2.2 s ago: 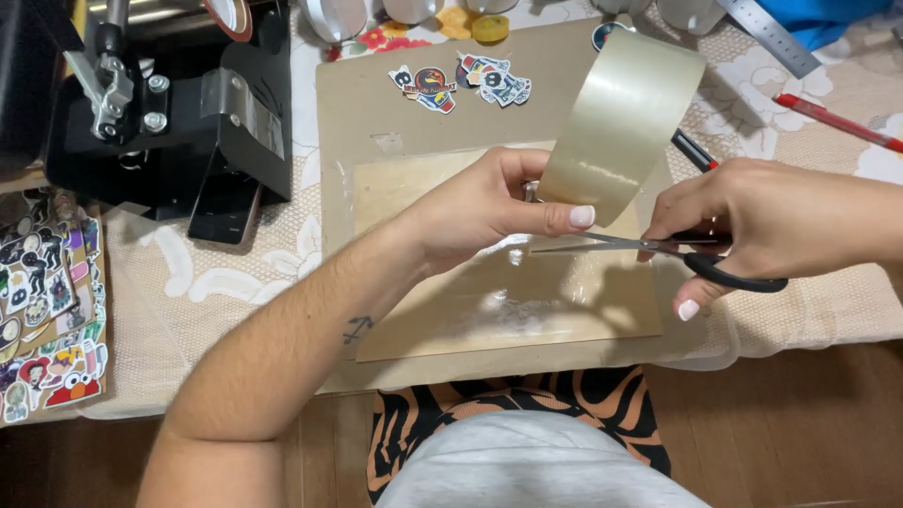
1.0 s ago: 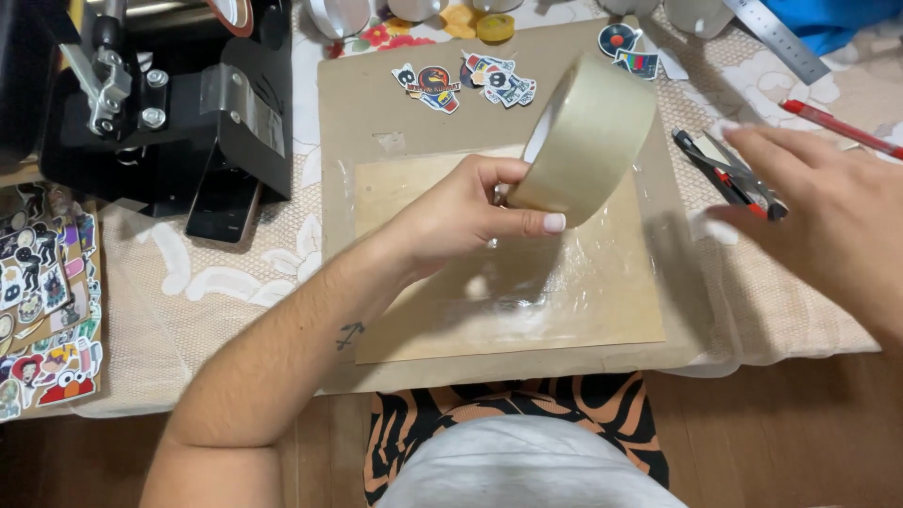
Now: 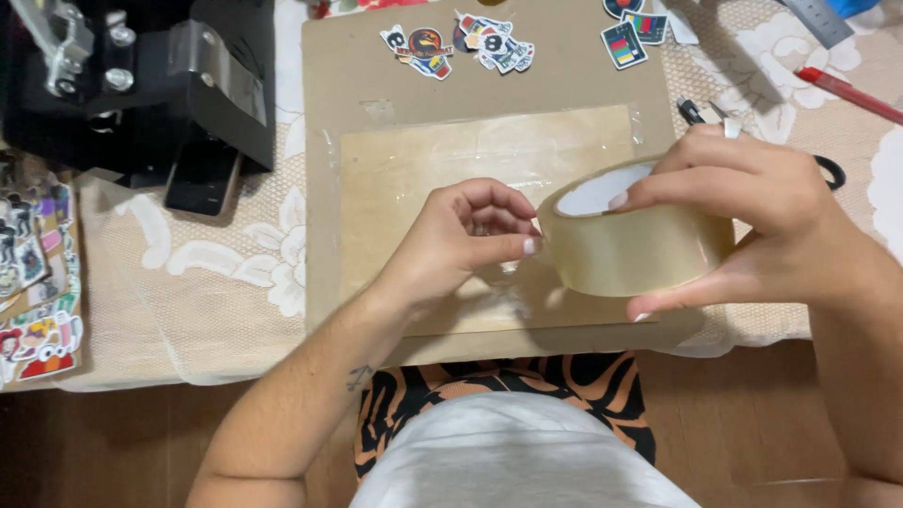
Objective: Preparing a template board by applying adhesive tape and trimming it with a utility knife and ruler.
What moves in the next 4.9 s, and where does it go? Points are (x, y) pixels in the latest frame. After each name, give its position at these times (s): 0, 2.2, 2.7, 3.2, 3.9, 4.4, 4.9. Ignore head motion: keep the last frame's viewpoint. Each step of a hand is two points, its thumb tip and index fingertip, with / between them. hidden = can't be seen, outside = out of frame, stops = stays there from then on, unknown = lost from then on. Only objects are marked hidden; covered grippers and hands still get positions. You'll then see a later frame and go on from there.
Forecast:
roll of clear packing tape: (635, 229) hidden (807, 286) (779, 292) (814, 279) stops
black and red utility knife: (691, 114) (691, 114) (691, 114) (691, 114) (691, 114) (758, 136) (743, 289)
left hand: (538, 250)/(534, 218) (462, 274)/(445, 236) (526, 367)/(530, 277) (594, 374)/(620, 280) (636, 371)/(674, 289) (636, 375)/(679, 302) (632, 387)/(664, 303)

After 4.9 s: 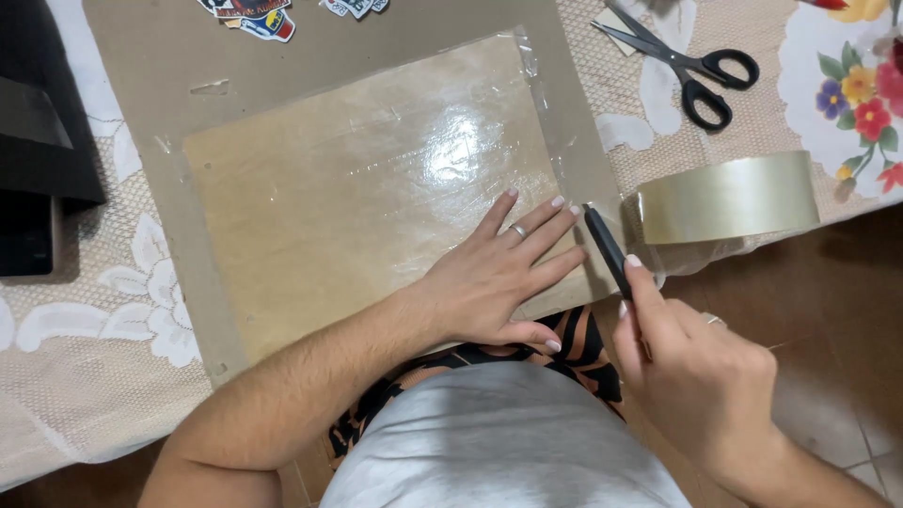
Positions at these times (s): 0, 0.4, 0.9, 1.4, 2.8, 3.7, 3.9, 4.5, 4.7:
roll of clear packing tape: (725, 199) (725, 199) (725, 199) (725, 199) (640, 213) (530, 205) (475, 184) (420, 155) (405, 188)
black and red utility knife: (615, 265) (605, 257) (627, 305) outside (757, 97) (624, 69) (572, 35) hidden hidden
left hand: (561, 349)/(583, 250) (564, 346)/(584, 248) (564, 345)/(581, 250) (563, 342)/(583, 244) (462, 224)/(496, 184) (388, 225)/(380, 211) (304, 234)/(310, 230) (230, 292)/(200, 283) (224, 285)/(194, 269)
right hand: (638, 300)/(636, 261) (618, 292)/(617, 255) (665, 346)/(645, 310) (859, 118)/(860, 108) (792, 154)/(754, 115) (608, 111)/(588, 107) (562, 99)/(554, 101) (481, 89)/(491, 90) (460, 116)/(476, 113)

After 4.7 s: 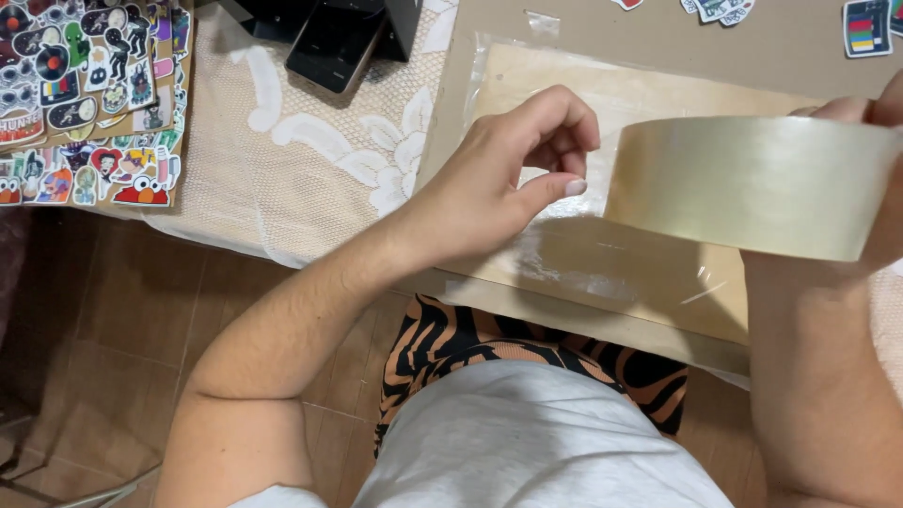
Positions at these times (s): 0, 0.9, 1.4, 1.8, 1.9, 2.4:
roll of clear packing tape: (752, 186) (768, 230) (756, 218) (752, 225) (750, 225) (720, 243)
left hand: (577, 180)/(588, 154) (584, 199)/(628, 181) (607, 210)/(622, 193) (613, 210)/(631, 169) (613, 212)/(618, 193) (598, 217)/(599, 195)
right hand: (886, 152)/(873, 158) outside/(835, 186) outside/(825, 188) outside/(822, 187) outside/(822, 184) (874, 198)/(818, 195)

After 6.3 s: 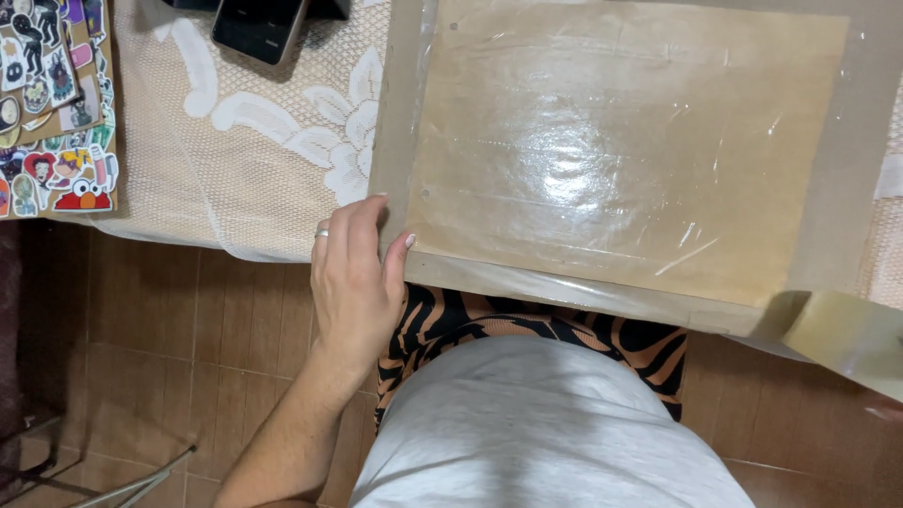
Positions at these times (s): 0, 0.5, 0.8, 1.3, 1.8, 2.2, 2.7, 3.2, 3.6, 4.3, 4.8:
roll of clear packing tape: hidden hidden hidden (889, 364) outside (895, 366) outside outside stops
black and red utility knife: hidden hidden hidden (882, 352) (866, 332) outside (873, 325) outside (821, 357) (824, 343) outside
left hand: (408, 233)/(389, 201) (444, 271)/(456, 240) (491, 351)/(509, 249) (593, 365)/(648, 276) (675, 378)/(692, 291) (676, 367)/(730, 286) (687, 376)/(766, 312) (720, 395)/(786, 315) (733, 395)/(783, 315) (736, 397)/(791, 320) (732, 390)/(798, 321)

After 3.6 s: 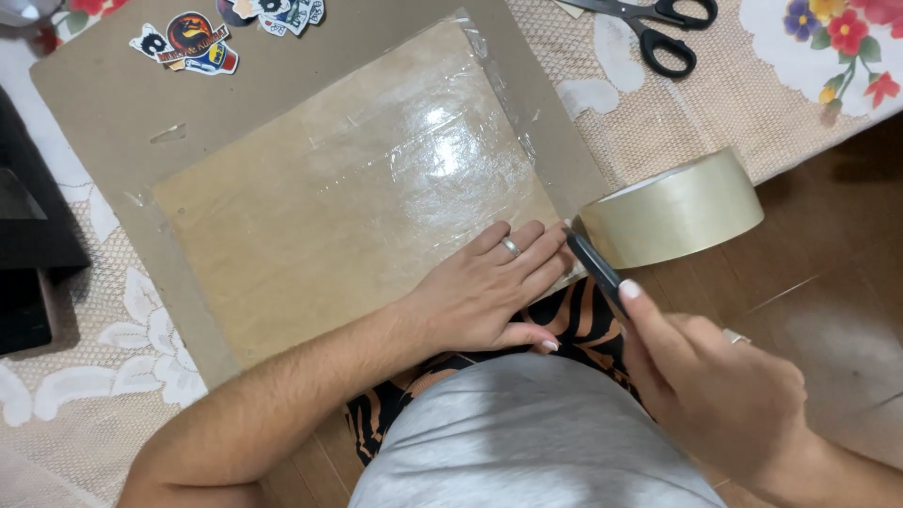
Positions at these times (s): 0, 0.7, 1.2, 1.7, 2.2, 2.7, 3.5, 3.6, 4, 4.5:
roll of clear packing tape: (672, 207) (672, 207) (672, 207) (749, 172) outside hidden hidden hidden hidden hidden
black and red utility knife: (601, 271) (595, 257) (800, 224) (818, 124) outside (621, 54) (545, 78) stops
left hand: (559, 349)/(564, 252) (561, 350)/(566, 255) (557, 344)/(575, 251) (558, 346)/(575, 252) (547, 315)/(544, 214) (329, 337)/(269, 276) (335, 419)/(283, 340) (329, 427)/(267, 352) (225, 386)/(137, 350) (269, 259)/(207, 203)
right hand: (632, 322)/(641, 282) (619, 313)/(613, 285) (807, 267)/(824, 218) (795, 222)/(778, 135) (733, 18)/outside (617, 88)/(618, 55) (425, 354)/(391, 266) (453, 333)/(426, 242) (414, 274)/(375, 191) (304, 261)/(280, 171)

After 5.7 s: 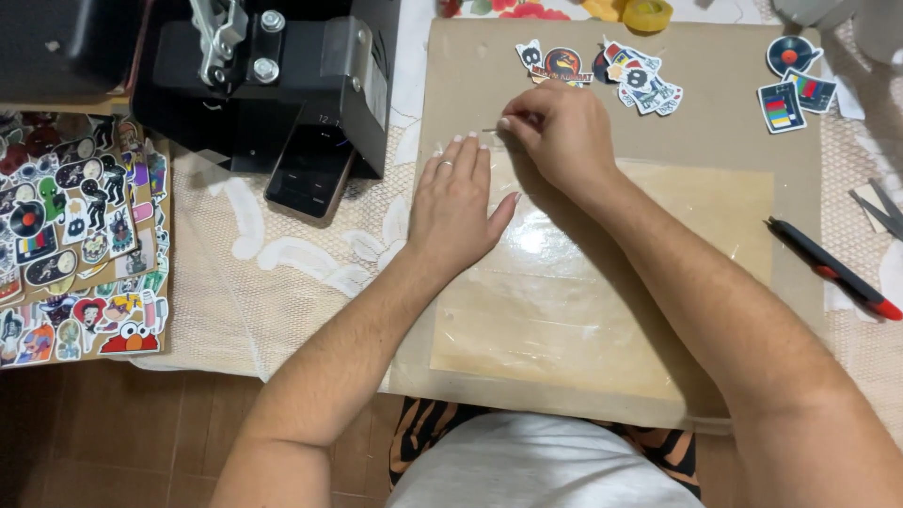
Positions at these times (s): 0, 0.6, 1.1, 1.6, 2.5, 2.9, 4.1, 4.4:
small scrap of clear tape: (498, 131) outside outside outside outside hidden outside outside
left hand: (514, 197)/(483, 148) (509, 207)/(480, 145) (510, 204)/(478, 149) (511, 202)/(479, 148) (509, 202)/(478, 148) (497, 182)/(473, 120) (551, 193)/(491, 134) (464, 156)/(459, 143)
right hand: (506, 118)/(506, 117) outside/(410, 1) outside/(379, 6) outside outside/(380, 5) (533, 23)/(537, 22) (716, 224)/(773, 161) (777, 191)/(808, 138)

